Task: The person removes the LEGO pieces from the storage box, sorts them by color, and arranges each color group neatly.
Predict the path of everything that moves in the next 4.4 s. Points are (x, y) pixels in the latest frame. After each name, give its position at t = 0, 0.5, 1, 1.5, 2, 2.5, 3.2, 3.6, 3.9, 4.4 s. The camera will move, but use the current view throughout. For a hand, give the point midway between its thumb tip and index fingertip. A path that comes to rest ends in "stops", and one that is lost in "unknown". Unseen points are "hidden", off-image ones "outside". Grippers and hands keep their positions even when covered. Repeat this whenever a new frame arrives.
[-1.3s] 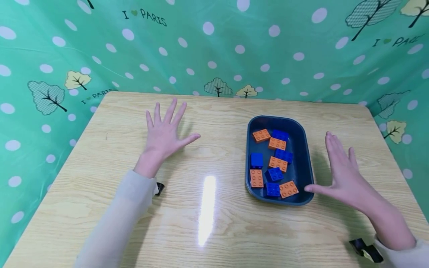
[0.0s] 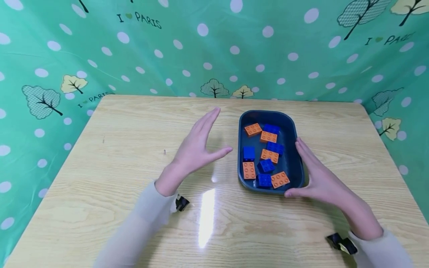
blue square LEGO brick: (265, 181) (265, 181) (265, 181) (265, 181) (261, 176) (259, 176) (266, 176) (272, 168) (269, 151) (245, 128)
left hand: (223, 128) (245, 140) (261, 165) (261, 170) (266, 174) (266, 174) (268, 171) (270, 164) (264, 150) (241, 126)

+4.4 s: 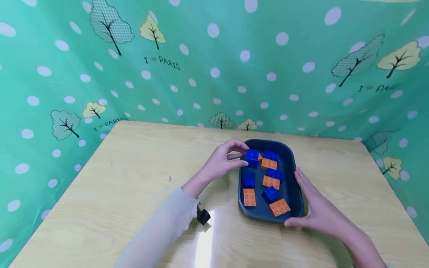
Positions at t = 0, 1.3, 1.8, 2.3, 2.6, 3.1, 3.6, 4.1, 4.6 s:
blue square LEGO brick: (252, 157) (206, 141) stops
blue square LEGO brick: (270, 194) (270, 194) (270, 194) (270, 194) (270, 194) (270, 194) (278, 196) (282, 196) (284, 193)
left hand: (247, 154) (202, 142) (205, 132) (225, 139) (247, 154) (273, 187) (276, 197) (279, 195) (281, 188)

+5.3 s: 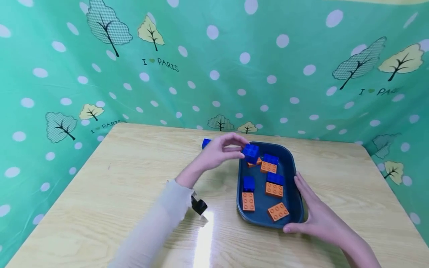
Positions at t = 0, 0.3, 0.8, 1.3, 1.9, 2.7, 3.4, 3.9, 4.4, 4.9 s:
blue square LEGO brick: (251, 153) (227, 139) (195, 135) (196, 145) (199, 144) stops
left hand: (245, 150) (218, 136) (187, 132) (189, 143) (193, 142) (192, 135) (208, 136) (227, 148) (252, 165) (268, 185)

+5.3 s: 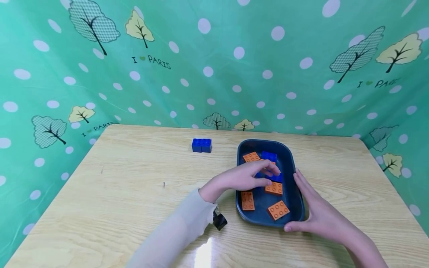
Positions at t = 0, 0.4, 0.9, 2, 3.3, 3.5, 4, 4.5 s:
blue square LEGO brick: (254, 182) (260, 182) (260, 178) (232, 143) (188, 145) stops
left hand: (273, 179) (266, 180) (261, 178) (227, 140) (182, 142) (183, 143) (185, 138) (196, 128)

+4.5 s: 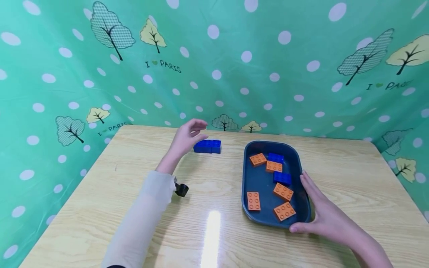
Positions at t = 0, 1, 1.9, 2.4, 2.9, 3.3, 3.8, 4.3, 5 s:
blue rectangular LEGO brick: (282, 178) (282, 178) (282, 178) (280, 178) (280, 182) (281, 186) (280, 190) (292, 173) (215, 127)
left hand: (205, 129) (258, 146) (281, 173) (279, 171) (278, 175) (280, 183) (278, 189) (285, 171) (209, 127)

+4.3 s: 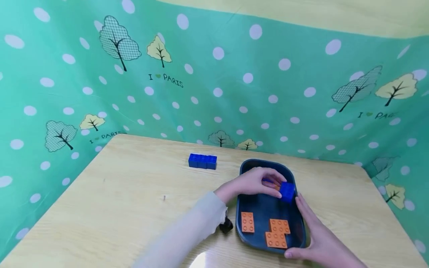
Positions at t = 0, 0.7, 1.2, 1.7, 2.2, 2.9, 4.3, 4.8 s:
blue rectangular LEGO brick: (287, 191) (213, 141) (182, 143) (181, 156) (184, 159) stops
left hand: (281, 189) (207, 140) (175, 143) (174, 154) (179, 158) (180, 155) (274, 170) (267, 175)

